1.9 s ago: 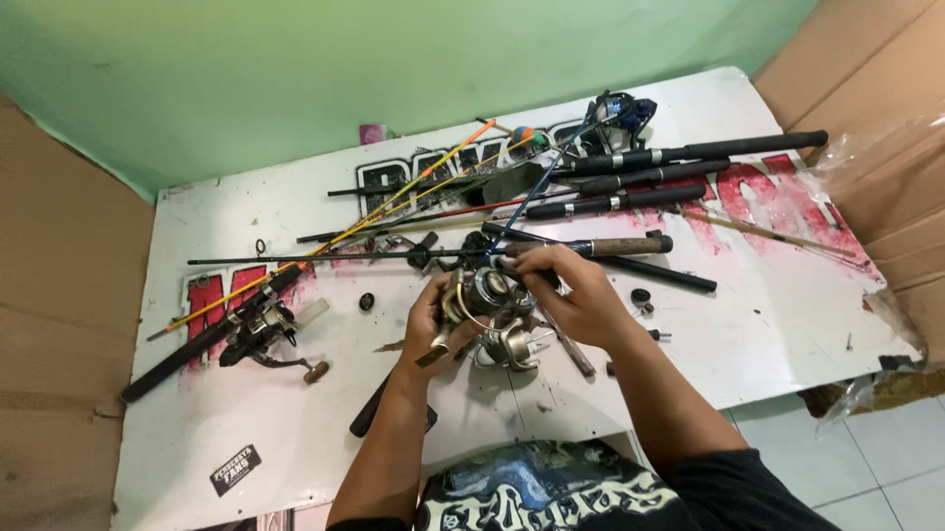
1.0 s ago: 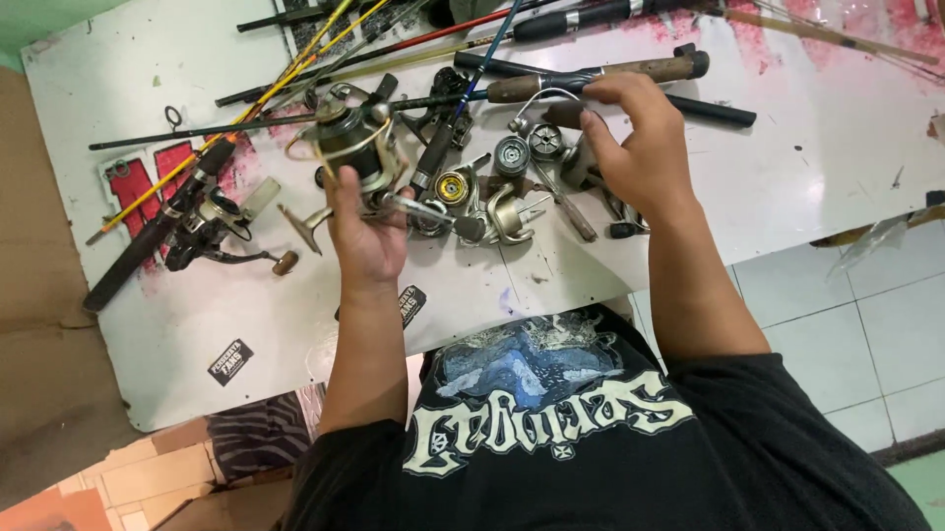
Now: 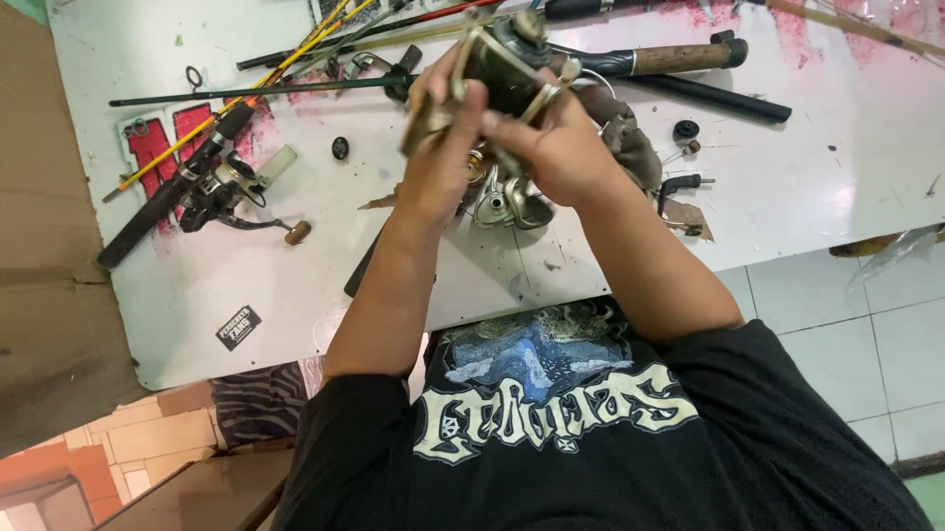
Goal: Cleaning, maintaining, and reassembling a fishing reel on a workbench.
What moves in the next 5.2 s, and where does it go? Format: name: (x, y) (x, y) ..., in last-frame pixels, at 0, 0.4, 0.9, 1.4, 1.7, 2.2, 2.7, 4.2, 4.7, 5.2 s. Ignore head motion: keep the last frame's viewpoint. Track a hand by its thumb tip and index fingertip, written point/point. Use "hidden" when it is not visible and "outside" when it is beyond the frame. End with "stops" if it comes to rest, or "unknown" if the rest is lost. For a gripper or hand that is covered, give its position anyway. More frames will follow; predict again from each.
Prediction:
large gold spinning reel: (498, 81) (603, 69) (633, 76) (616, 84) (598, 99) (565, 111) (547, 90) (541, 84) (532, 86) (525, 53)
blue fishing rod with black grip: (363, 274) (363, 274) (451, 116) (467, 122) (421, 83) (374, 58) (396, 52) (384, 52) (378, 64) (385, 79)
left hand: (474, 96)/(465, 50) (454, 129)/(435, 94) (462, 133)/(449, 106) (460, 147)/(475, 92) (414, 110)/(414, 55) (415, 117)/(387, 54) (427, 117)/(409, 58) (405, 111)/(451, 125) (424, 122)/(450, 139) (436, 137)/(455, 139)
right hand: (492, 126)/(494, 79) (592, 89)/(577, 81) (625, 91)/(626, 75) (612, 119)/(618, 84) (588, 133)/(603, 81) (559, 153)/(560, 86) (535, 133)/(553, 46) (535, 118)/(551, 30) (597, 83)/(539, 62) (467, 200)/(463, 173)

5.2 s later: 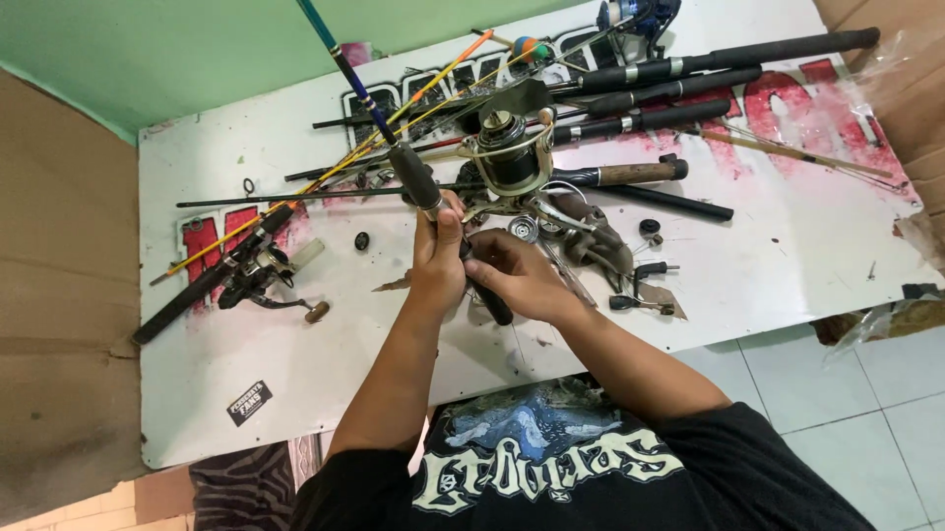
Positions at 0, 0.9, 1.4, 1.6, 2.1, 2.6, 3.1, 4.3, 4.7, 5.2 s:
large gold spinning reel: (511, 159) (504, 148) (520, 159) (527, 166) (529, 167) (526, 176) (549, 199) (590, 178) stops
blue fishing rod with black grip: (413, 174) (382, 165) (386, 170) (386, 168) (385, 166) (402, 161) (437, 164) (491, 131) stops
left hand: (447, 216)/(461, 219) (411, 214)/(447, 206) (421, 216)/(456, 206) (418, 218)/(457, 210) (426, 212)/(460, 210) (416, 203)/(454, 211) (428, 199)/(468, 219) (479, 234)/(465, 221) (475, 240)/(458, 216) (479, 237)/(466, 221)
right hand: (470, 271)/(467, 250) (476, 267)/(473, 240) (474, 264)/(473, 237) (472, 265)/(470, 236) (468, 258)/(472, 233) (494, 248)/(493, 234) (524, 276)/(502, 197) (534, 219)/(558, 180) stops

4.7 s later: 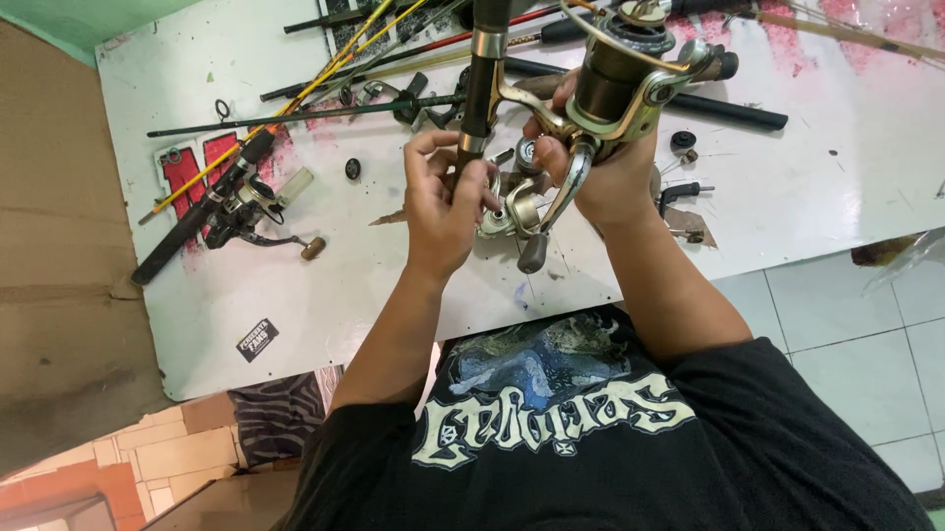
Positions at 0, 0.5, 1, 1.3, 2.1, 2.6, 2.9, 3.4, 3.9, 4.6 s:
large gold spinning reel: (617, 86) (619, 89) (619, 81) (611, 105) (592, 109) (585, 103) (589, 94) (587, 104) (608, 58) (613, 58)
blue fishing rod with black grip: (492, 21) (490, 29) (490, 15) outside (467, 24) (462, 30) (470, 19) (470, 32) (463, 20) (462, 22)
left hand: (476, 169)/(456, 139) (481, 166)/(466, 146) (490, 172)/(456, 148) (480, 174)/(473, 160) (477, 179)/(471, 171) (477, 179)/(464, 178) (454, 173)/(478, 165) (474, 182)/(469, 183) (457, 156)/(469, 145) (452, 152)/(479, 135)
right hand: (542, 143)/(573, 92) (540, 144)/(575, 90) (541, 142)/(574, 89) (539, 151)/(563, 111) (519, 165)/(535, 111) (523, 162)/(542, 87) (534, 144)/(578, 77) (536, 147)/(568, 99) (539, 112)/(610, 10) (539, 112)/(597, 30)

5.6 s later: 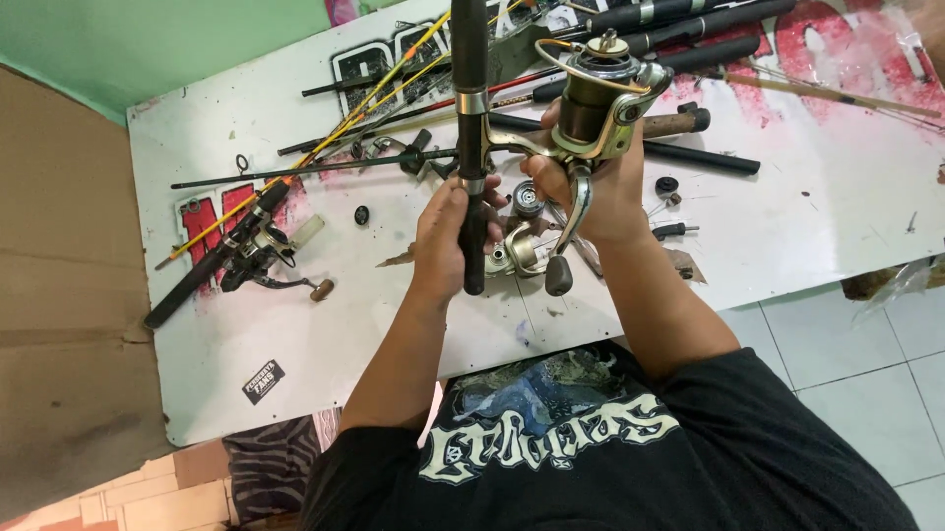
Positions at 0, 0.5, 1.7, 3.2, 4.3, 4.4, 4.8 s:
large gold spinning reel: (594, 111) (595, 112) (591, 141) (581, 140) stops
blue fishing rod with black grip: (470, 47) (471, 48) (478, 86) (473, 89) (469, 93) stops
left hand: (456, 189)/(488, 177) (480, 199)/(466, 182) (489, 212)/(476, 207) (464, 206)/(487, 203) (474, 212)/(483, 208) (480, 213)/(475, 209) (464, 203)/(480, 200)
right hand: (534, 164)/(574, 106) (539, 165)/(580, 101) (541, 183)/(569, 133) (530, 187)/(563, 133) (528, 183)/(557, 132) (527, 182)/(561, 128) (529, 182)/(562, 126)

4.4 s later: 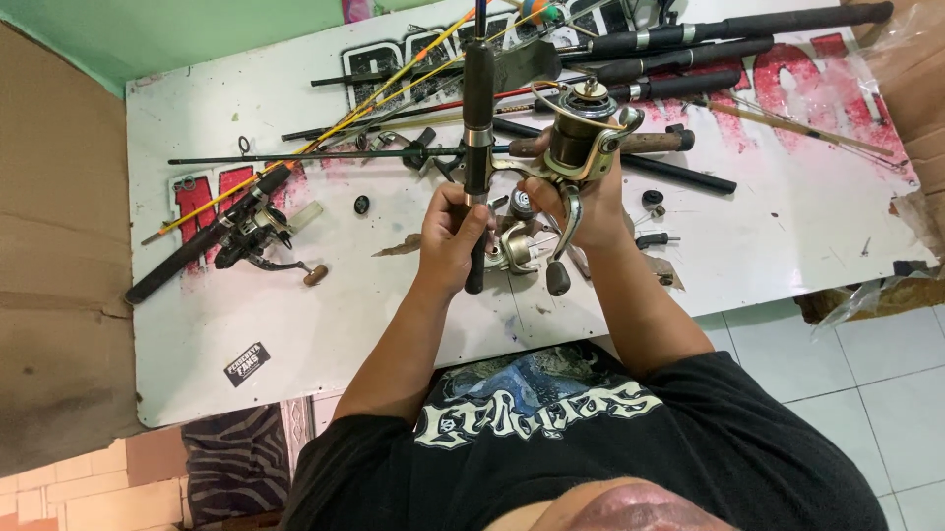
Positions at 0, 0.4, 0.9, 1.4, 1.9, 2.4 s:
large gold spinning reel: (580, 140) (581, 136) (578, 136) (579, 135) (539, 136) (542, 140)
blue fishing rod with black grip: (478, 89) (475, 85) (476, 83) (469, 89) (442, 130) (446, 133)
left hand: (482, 205)/(476, 202) (466, 196)/(480, 194) (486, 201)/(468, 197) (479, 202)/(491, 192) (504, 218)/(481, 220) (502, 218)/(483, 225)
right hand: (532, 177)/(568, 127) (533, 177)/(569, 125) (532, 175)/(570, 121) (534, 179)/(565, 121) (523, 192)/(532, 114) (524, 192)/(533, 114)

